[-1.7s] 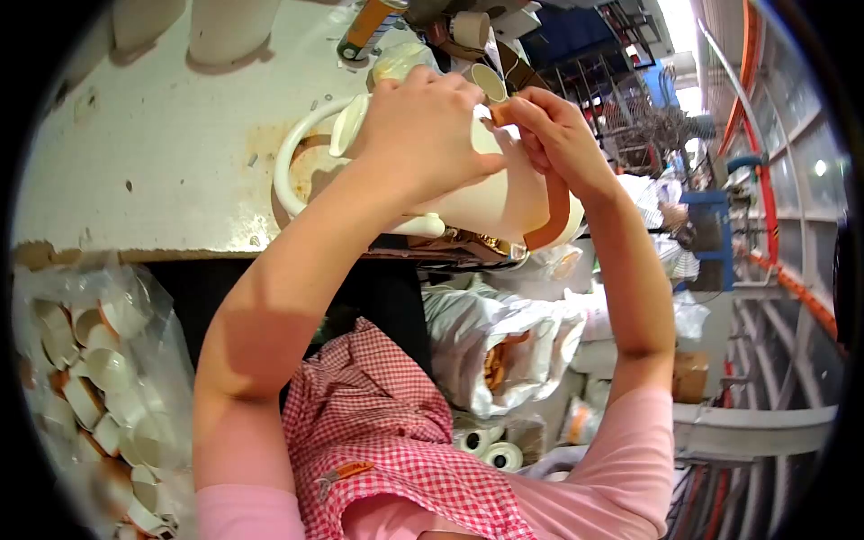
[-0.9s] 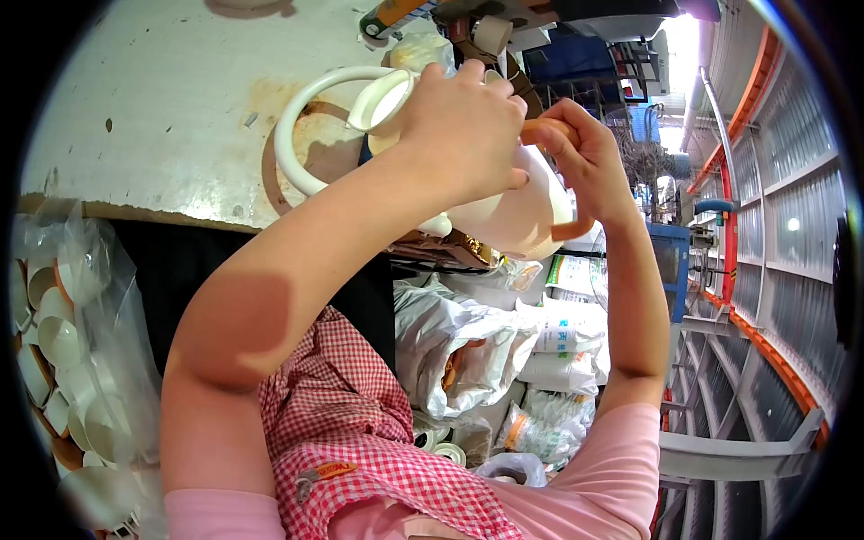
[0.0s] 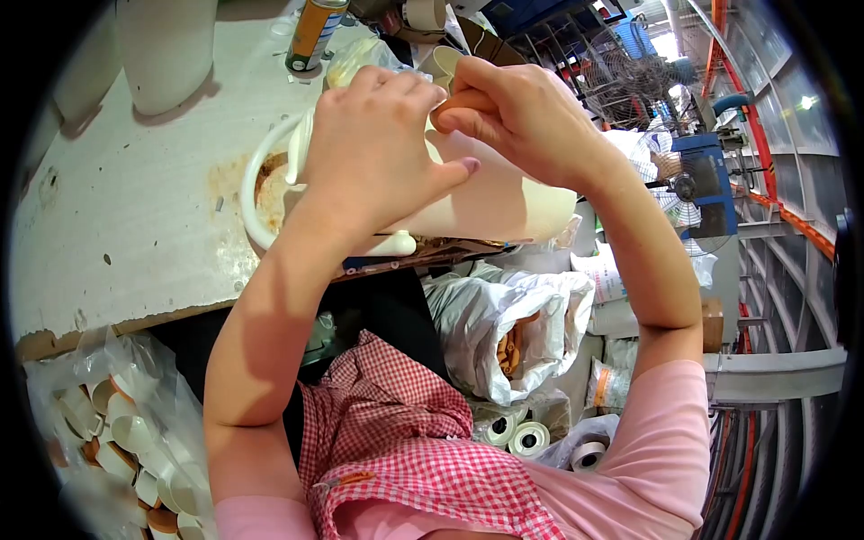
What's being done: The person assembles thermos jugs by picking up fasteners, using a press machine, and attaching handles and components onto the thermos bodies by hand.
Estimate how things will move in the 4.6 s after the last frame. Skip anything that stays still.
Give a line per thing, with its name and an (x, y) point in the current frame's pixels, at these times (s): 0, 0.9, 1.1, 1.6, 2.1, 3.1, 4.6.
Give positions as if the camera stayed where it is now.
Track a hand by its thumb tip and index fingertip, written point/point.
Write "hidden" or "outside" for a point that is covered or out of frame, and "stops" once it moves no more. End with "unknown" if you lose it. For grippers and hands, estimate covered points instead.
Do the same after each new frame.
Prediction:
white thermos body: (459, 186) (500, 178) (454, 160) (207, 289) (230, 302) stops
orange curved handle: (466, 104) (539, 86) (491, 32) (90, 207) (134, 233) (129, 251) (124, 244)
small brass rivet: hidden hidden hidden hidden (491, 161) (432, 123) (437, 122)
left hand: (454, 157)/(435, 97) (530, 96)/(486, 76) (476, 36)/(420, 28) (64, 277)/(64, 288) (113, 300)/(99, 299) (116, 320)/(100, 318) (101, 313)/(89, 305)
right hand: (442, 122)/(470, 102) (564, 178)/(566, 170) (549, 226)/(541, 225) (473, 208)/(472, 210) (507, 160)/(503, 160) (450, 104)/(441, 107) (414, 198)/(414, 192)

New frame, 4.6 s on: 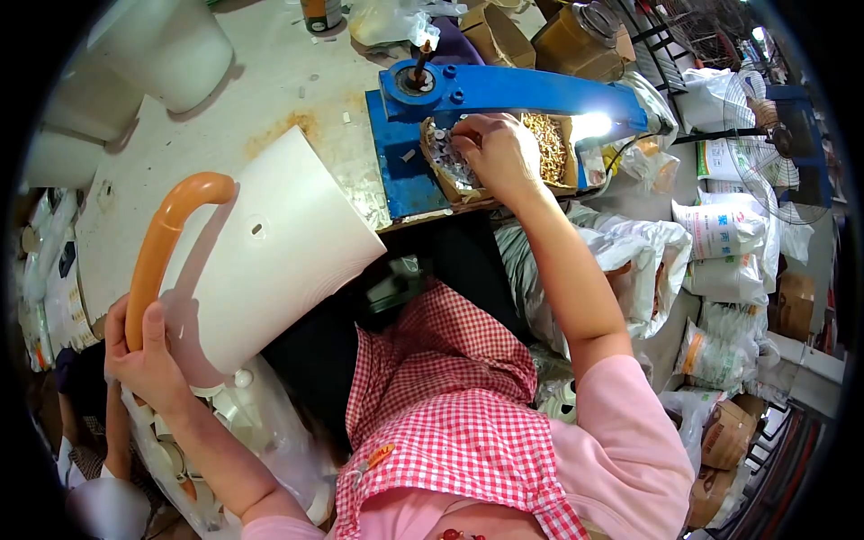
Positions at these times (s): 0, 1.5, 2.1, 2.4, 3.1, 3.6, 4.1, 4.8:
white thermos body: (263, 263) (254, 259) (269, 159) (357, 85) (367, 109) (365, 127) (367, 110) (382, 116)
orange curved handle: (159, 236) (157, 246) (158, 88) outside outside outside outside outside
left hand: (144, 296)/(137, 290) (149, 299)/(139, 294) (119, 173)/(97, 174) (233, 40)/(195, 35) (264, 4)/(231, 37) (262, 14)/(237, 51) (249, 14)/(229, 36) outside/(366, 0)
right hand: (459, 139)/(459, 132) (447, 59)/(448, 56) (411, 122)/(384, 98) (501, 84)/(464, 67) (503, 62)/(462, 58) (510, 60)/(461, 48) (496, 73)/(459, 50) (484, 71)/(456, 49)

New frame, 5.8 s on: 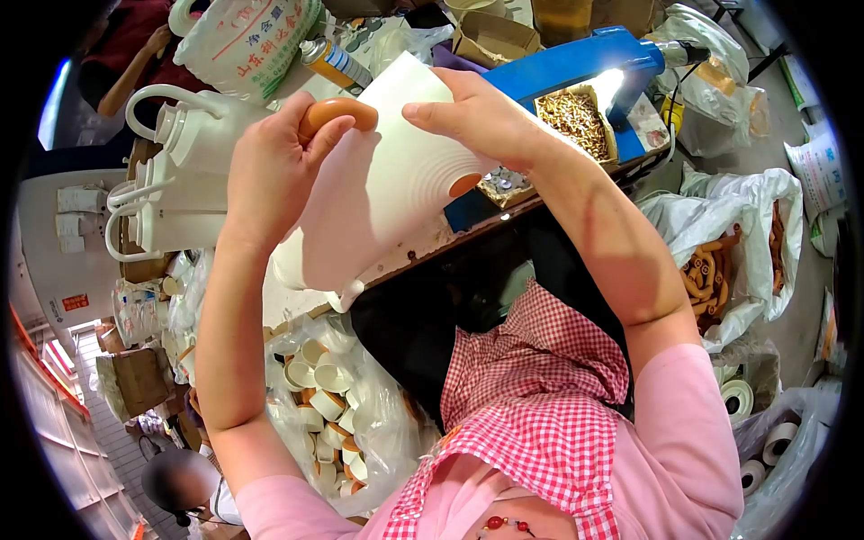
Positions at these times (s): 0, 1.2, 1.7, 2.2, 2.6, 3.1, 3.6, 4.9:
white thermos body: (367, 182) (512, 322) (614, 369) (550, 396) (528, 396) (510, 415) (529, 407) (187, 296)
orange curved handle: (335, 115) (436, 345) (473, 379) (507, 411) (500, 416) (512, 417) (520, 432) (190, 297)
white round thermos base: hidden (697, 376) (754, 390) (646, 306) (628, 312) (622, 293) (655, 329) (241, 275)
left hand: (350, 118)/(321, 127) (469, 368)/(472, 332) (556, 389)/(573, 335) (503, 406)/(503, 376) (507, 408)/(502, 381) (510, 412)/(508, 382) (514, 425)/(517, 393) (145, 157)/(117, 156)
right hand: (405, 110)/(398, 97) (694, 389)/(683, 385) (766, 422)/(773, 407) (634, 388)/(661, 324) (623, 378)/(637, 317) (624, 347)/(628, 300) (666, 256)/(597, 195) (495, 274)/(487, 273)

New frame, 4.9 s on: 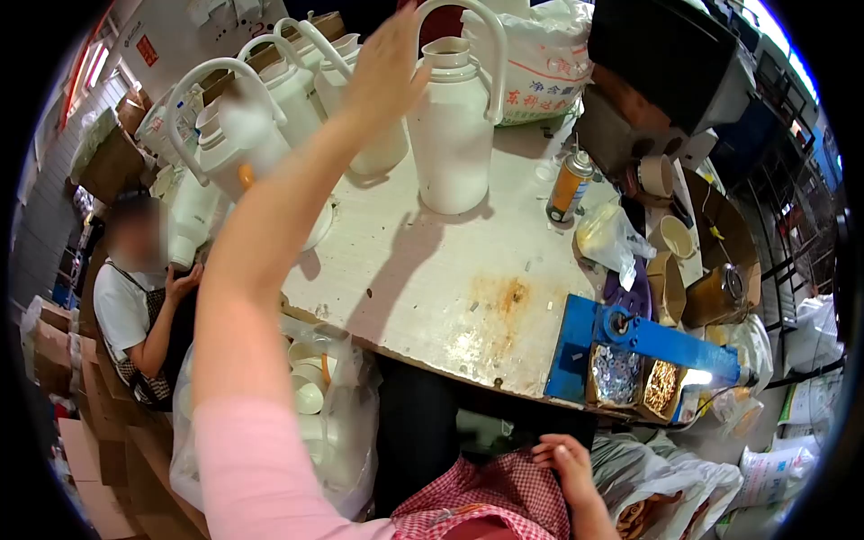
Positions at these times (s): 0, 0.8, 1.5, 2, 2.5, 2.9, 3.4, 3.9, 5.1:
white thermos body: (452, 135) (464, 460) (492, 471) (489, 477) (487, 482) (487, 483) (479, 480) (476, 481) (456, 463)
left hand: (437, 59)/(430, 17) (307, 462)/(286, 430) (425, 459)/(419, 444) unknown
right hand: (557, 444)/(545, 437) (560, 483)/(556, 474) (638, 381)/(644, 376) unknown

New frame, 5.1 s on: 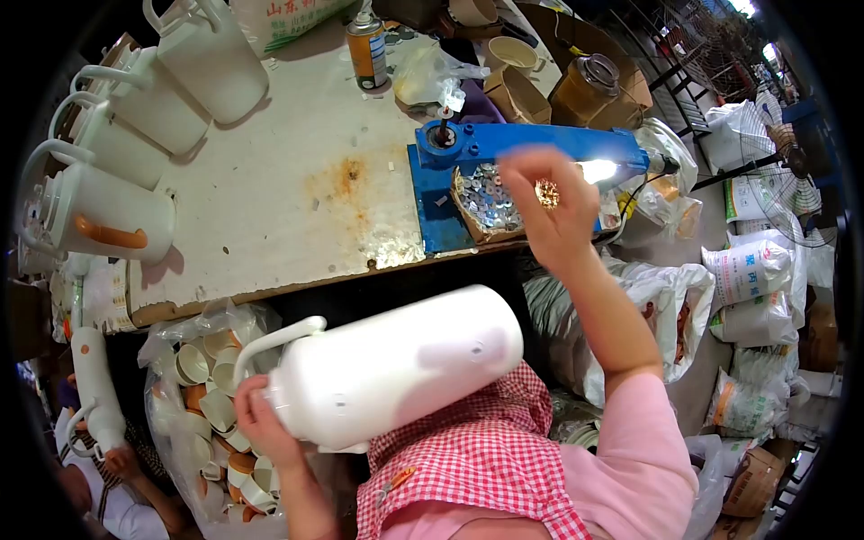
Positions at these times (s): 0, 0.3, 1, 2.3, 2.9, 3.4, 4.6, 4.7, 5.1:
white thermos body: (398, 367) (302, 292) (491, 141) (544, 153) (512, 144) (491, 140) (481, 181) stops
orange curved handle: hidden hidden hidden hidden hidden (673, 328) (537, 143) stops
left hand: (258, 393)/(269, 382) (160, 351)/(172, 340) (335, 128)/(349, 121) (444, 122)/(437, 82) unknown
right hand: (500, 180)/(500, 171) (406, 267)/(395, 238) (612, 149)/(602, 133) (617, 174)/(620, 167) (631, 309)/(637, 311) (667, 330)/(678, 329) (445, 75)/(468, 92) (449, 73)/(472, 90) (436, 92)/(464, 88)

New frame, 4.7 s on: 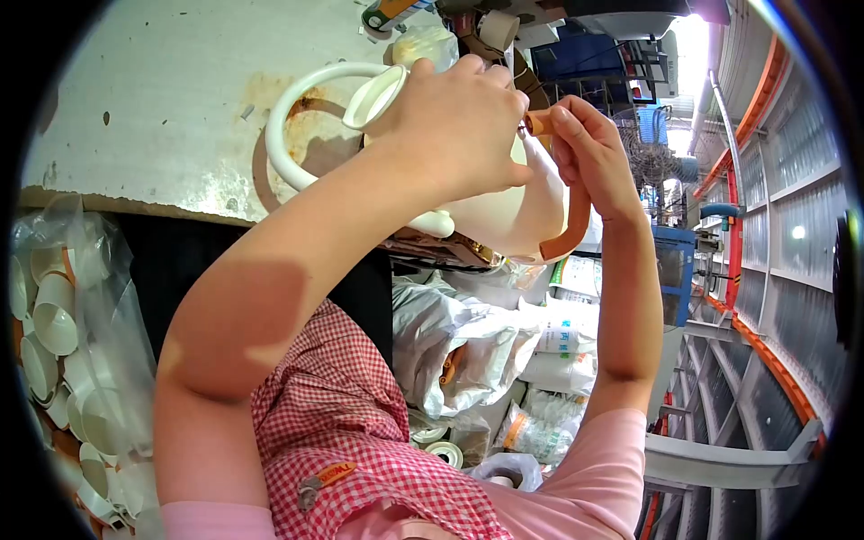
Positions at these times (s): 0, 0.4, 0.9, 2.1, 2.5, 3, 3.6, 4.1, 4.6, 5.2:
white thermos body: (497, 202) (499, 202) (512, 193) (536, 202) (494, 159) (228, 317) (275, 277) (265, 264) (264, 262) (271, 266)
orange curved handle: (578, 209) (587, 213) (546, 124) (593, 152) (579, 62) (195, 125) (201, 171) (171, 176) (175, 175) (177, 165)
small brass rivet: hidden hidden hidden hidden hidden hidden hidden (496, 124) (488, 126) (462, 107)
left hand: (510, 164)/(505, 108) (511, 166)/(505, 112) (513, 169)/(513, 109) (583, 149)/(567, 120) (569, 52)/(533, 26) (147, 210)/(97, 191) (157, 236)/(124, 211) (119, 251)/(81, 224) (115, 245)/(82, 221) (111, 244)/(78, 215)
right hand: (552, 108)/(546, 129) (541, 116)/(549, 127) (527, 127)/(553, 123) (582, 211)/(567, 199) (518, 252)/(511, 250) (478, 226)/(483, 227) (531, 224)/(543, 223) (530, 139)/(547, 127) (521, 134)/(535, 127) (444, 203)/(443, 197)

